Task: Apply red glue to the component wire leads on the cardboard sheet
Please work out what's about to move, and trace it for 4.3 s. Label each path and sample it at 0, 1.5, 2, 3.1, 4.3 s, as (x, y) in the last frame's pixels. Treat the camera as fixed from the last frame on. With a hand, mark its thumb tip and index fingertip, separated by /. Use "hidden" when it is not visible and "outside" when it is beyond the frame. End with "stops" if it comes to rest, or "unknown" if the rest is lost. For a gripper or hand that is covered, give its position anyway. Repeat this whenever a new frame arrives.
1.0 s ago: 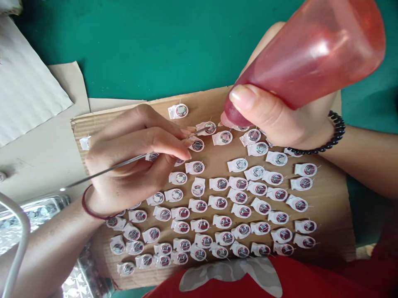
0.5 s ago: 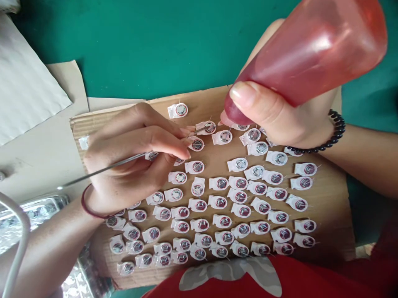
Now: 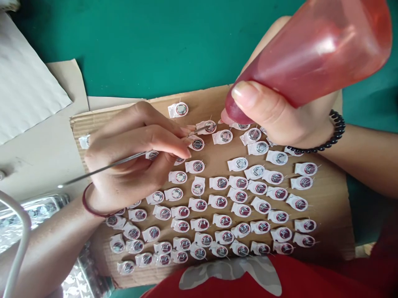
red glue squeeze bottle: (311, 55) hidden hidden hidden (338, 74)
metal tweezers: (132, 157) (195, 215) (208, 201) (212, 196) (210, 198)
left hand: (180, 144)/(190, 154) (217, 195)/(214, 200) (223, 186)/(220, 190) (217, 190)/(218, 191) (222, 188)/(221, 189)

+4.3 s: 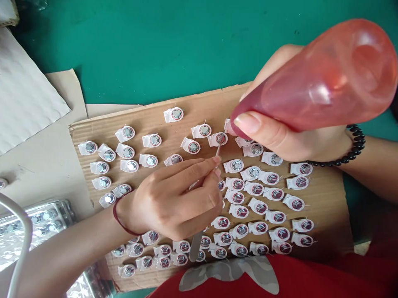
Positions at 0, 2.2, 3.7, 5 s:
red glue squeeze bottle: (317, 84) (311, 102) (311, 94) hidden
metal tweezers: (206, 201) (158, 172) (156, 172) (154, 172)
left hand: (218, 191)/(217, 192) (193, 159)/(200, 172) (197, 160)/(200, 172) (195, 161)/(200, 173)
right hand: (228, 134)/(247, 120) (237, 134)/(259, 126) (242, 123)/(250, 124) unknown

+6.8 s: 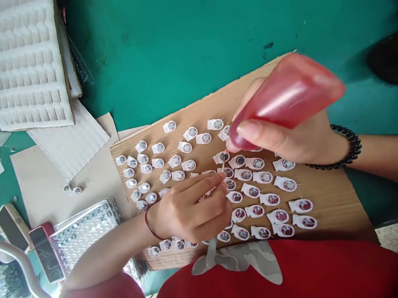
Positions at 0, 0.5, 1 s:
red glue squeeze bottle: (287, 98) (266, 137) (266, 134)
metal tweezers: (217, 214) (225, 212) (226, 213)
left hand: (225, 202)/(226, 202) (230, 209)/(227, 207) (230, 210)/(228, 206)
right hand: (231, 137)/(240, 131) (222, 164)/(231, 146) (221, 161)/(233, 145)

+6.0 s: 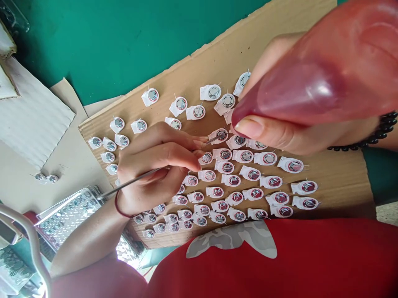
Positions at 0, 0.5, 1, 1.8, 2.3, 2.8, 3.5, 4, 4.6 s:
red glue squeeze bottle: (326, 74) hidden hidden outside outside hidden hidden hidden hidden
metal tweezers: (159, 169) (158, 169) (158, 171) hidden outside outside (264, 238) (255, 227) (261, 227)

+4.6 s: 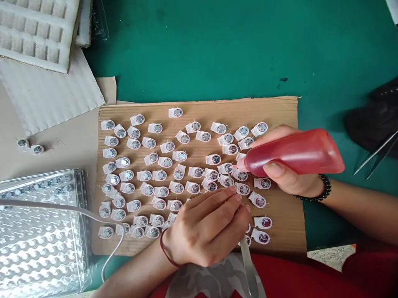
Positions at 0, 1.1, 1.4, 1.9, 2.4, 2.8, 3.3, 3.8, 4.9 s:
red glue squeeze bottle: (291, 154) (280, 170) (280, 169) (283, 165) (287, 164) (287, 164) (291, 164) (301, 162) (290, 176)
metal tweezers: (241, 234) (251, 232) (250, 232) (249, 231) (248, 230) (248, 231) (248, 231) (207, 213) (194, 191)
left hand: (242, 221)/(249, 213) (247, 220)/(255, 212) (248, 220)/(256, 213) (247, 218)/(254, 211) (246, 215)/(253, 209) (246, 216)/(253, 210) (244, 215)/(251, 209) (218, 189)/(234, 188) (216, 180)/(228, 182)
right hand: (258, 164)/(257, 153) (241, 178)/(250, 166) (241, 178)/(247, 162) (242, 172)/(250, 161) (245, 171)/(253, 164) (242, 172)/(254, 163) (243, 167)/(259, 161) (251, 176)/(248, 175) (242, 180)/(254, 187)

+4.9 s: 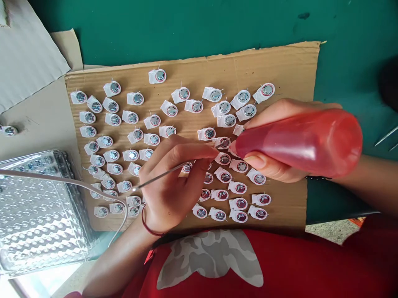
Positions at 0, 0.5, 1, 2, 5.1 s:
red glue squeeze bottle: (300, 142) (308, 130) (310, 126) (313, 121) outside
metal tweezers: (176, 168) (174, 167) (173, 168) (172, 169) (188, 132)
left hand: (205, 155)/(218, 157) (205, 155)/(220, 157) (205, 156)/(219, 154) (207, 154)/(223, 156) (215, 140)/(203, 129)
right hand: (235, 153)/(250, 161) (239, 149)/(245, 144) (243, 149)/(252, 141) (243, 144)/(256, 136) unknown

